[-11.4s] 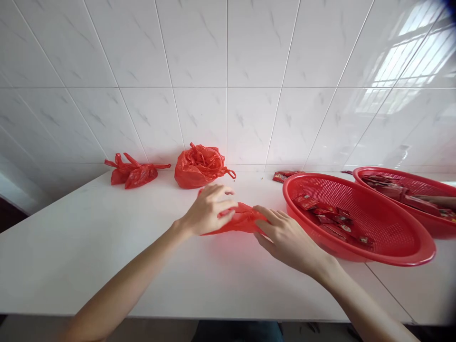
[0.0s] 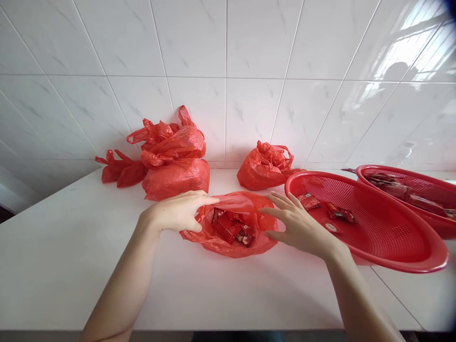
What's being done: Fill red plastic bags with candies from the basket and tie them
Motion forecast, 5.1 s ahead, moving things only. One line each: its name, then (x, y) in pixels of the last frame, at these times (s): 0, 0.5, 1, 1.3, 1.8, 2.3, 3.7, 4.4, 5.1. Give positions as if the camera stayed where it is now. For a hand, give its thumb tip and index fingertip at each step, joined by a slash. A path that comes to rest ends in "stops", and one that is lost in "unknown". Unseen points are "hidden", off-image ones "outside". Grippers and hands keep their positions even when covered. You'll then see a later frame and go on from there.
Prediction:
red plastic bag: (232, 226) (231, 225) (232, 228) (229, 213) (231, 215) (228, 216) (227, 205) (230, 216) (226, 219)
left hand: (197, 226)/(222, 204) (199, 227)/(219, 207) (194, 214)/(219, 202) (202, 168)/(203, 156) (211, 168)/(210, 155) (227, 173)/(228, 167) (216, 169)/(218, 176) (228, 175)/(221, 166) (230, 189)/(225, 205)
right hand: (267, 230)/(258, 214) (279, 215)/(263, 199) (273, 231)/(280, 235) (285, 180)/(279, 184) (271, 168)/(268, 173) (235, 195)/(234, 161) (256, 171)/(259, 178) (231, 202)/(230, 197) (235, 198)/(225, 191)

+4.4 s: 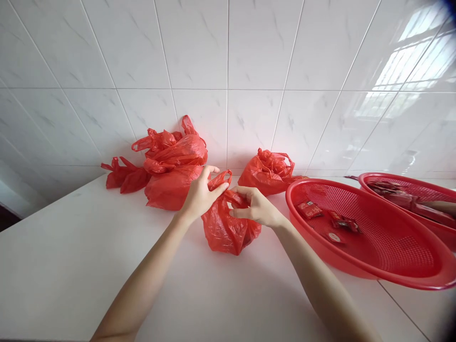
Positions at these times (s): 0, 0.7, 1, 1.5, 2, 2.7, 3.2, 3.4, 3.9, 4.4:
red plastic bag: (229, 225) (226, 228) (228, 227) (228, 228) (218, 226) (226, 222) (229, 229) (232, 235) (225, 231) (185, 235)
left hand: (228, 183)/(222, 174) (230, 197)/(225, 213) (233, 196)/(230, 205) (232, 194)/(232, 202) (227, 186)/(229, 193) (216, 198)/(216, 196) (232, 219)/(234, 199) (243, 220)/(234, 222) (238, 204)/(236, 205) (190, 216)/(191, 214)
right hand: (231, 211)/(230, 205) (235, 206)/(225, 200) (236, 200)/(231, 193) (238, 203)/(227, 186) (232, 198)/(225, 198) (265, 224)/(258, 228) (252, 187)/(251, 190) (248, 189)/(247, 192) (232, 221)/(240, 221) (228, 219)/(223, 209)

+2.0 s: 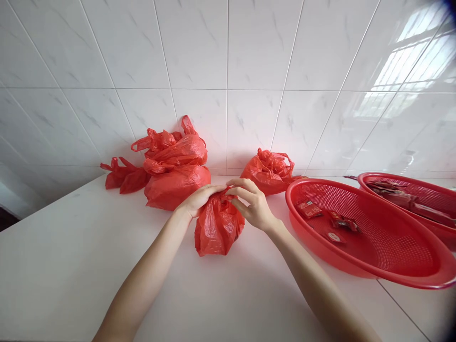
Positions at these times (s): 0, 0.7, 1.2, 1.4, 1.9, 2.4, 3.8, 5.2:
red plastic bag: (218, 226) (226, 222) (229, 230) (232, 235) (226, 231) (186, 235) (106, 190) (106, 190)
left hand: (227, 186)/(229, 193) (216, 199)/(216, 196) (232, 219)/(234, 199) (243, 220)/(234, 222) (239, 205)/(236, 206) (190, 217)/(191, 214) (242, 141)/(245, 142) (260, 128)/(260, 135)
right hand: (232, 198)/(225, 198) (265, 224)/(258, 228) (252, 187)/(251, 190) (248, 189)/(247, 192) (233, 221)/(240, 221) (228, 219)/(223, 209) (255, 240)/(252, 240) (267, 232)/(261, 225)

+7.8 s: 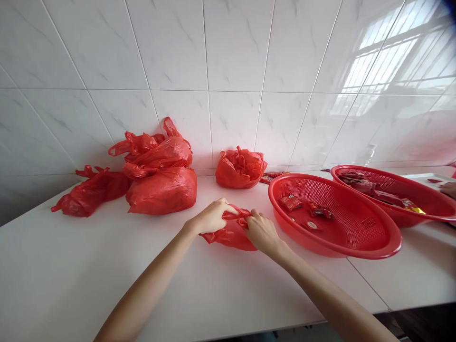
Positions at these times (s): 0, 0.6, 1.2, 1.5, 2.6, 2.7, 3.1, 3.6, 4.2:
red plastic bag: (234, 233) (229, 218) (233, 218) (226, 229) (242, 241) (243, 241) (245, 243) (247, 244) (249, 246)
handful of red wrapped candies: (308, 207) (308, 207) (308, 207) (308, 207) hidden hidden (295, 210) (292, 208) (290, 208)
left hand: (221, 223)/(240, 216) (194, 218)/(207, 206) (200, 222)/(204, 212) (198, 238)/(202, 227) (216, 235)/(219, 218) (216, 235)/(219, 218) (217, 236)/(221, 220) stops
right hand: (247, 223)/(248, 230) (262, 240)/(259, 219) (269, 242)/(266, 235) (253, 242)/(248, 219) unknown

